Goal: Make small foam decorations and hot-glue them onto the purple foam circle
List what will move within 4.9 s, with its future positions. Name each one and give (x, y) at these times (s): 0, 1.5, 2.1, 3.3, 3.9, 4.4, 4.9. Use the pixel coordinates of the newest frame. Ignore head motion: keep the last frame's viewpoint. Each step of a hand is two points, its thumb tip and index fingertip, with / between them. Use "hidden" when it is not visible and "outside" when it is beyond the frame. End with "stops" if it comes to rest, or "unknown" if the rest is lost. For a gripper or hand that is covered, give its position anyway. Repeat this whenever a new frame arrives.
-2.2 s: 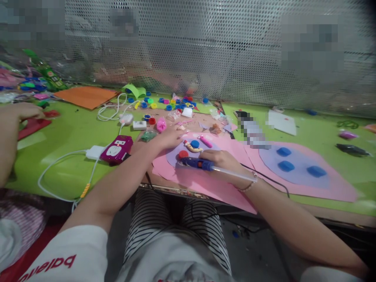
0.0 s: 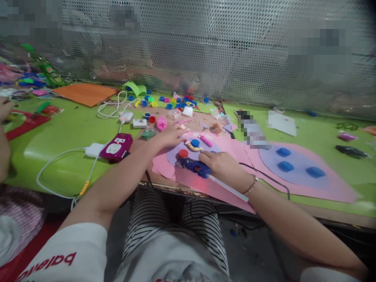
left hand: (183, 138)/(188, 132) (184, 137)/(190, 120) (183, 137)/(185, 126) (183, 138)/(185, 125) (183, 138)/(185, 129) (182, 138)/(183, 124) (182, 138)/(184, 129)

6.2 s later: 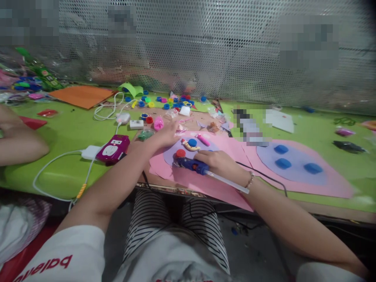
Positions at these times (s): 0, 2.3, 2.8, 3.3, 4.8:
blue hot glue gun: (194, 165) (197, 162) (200, 157) (198, 160) (196, 162)
right hand: (197, 164)/(196, 164) (207, 164)/(201, 165) (204, 158)/(195, 154) (205, 162)/(195, 159) (207, 165)/(202, 166)

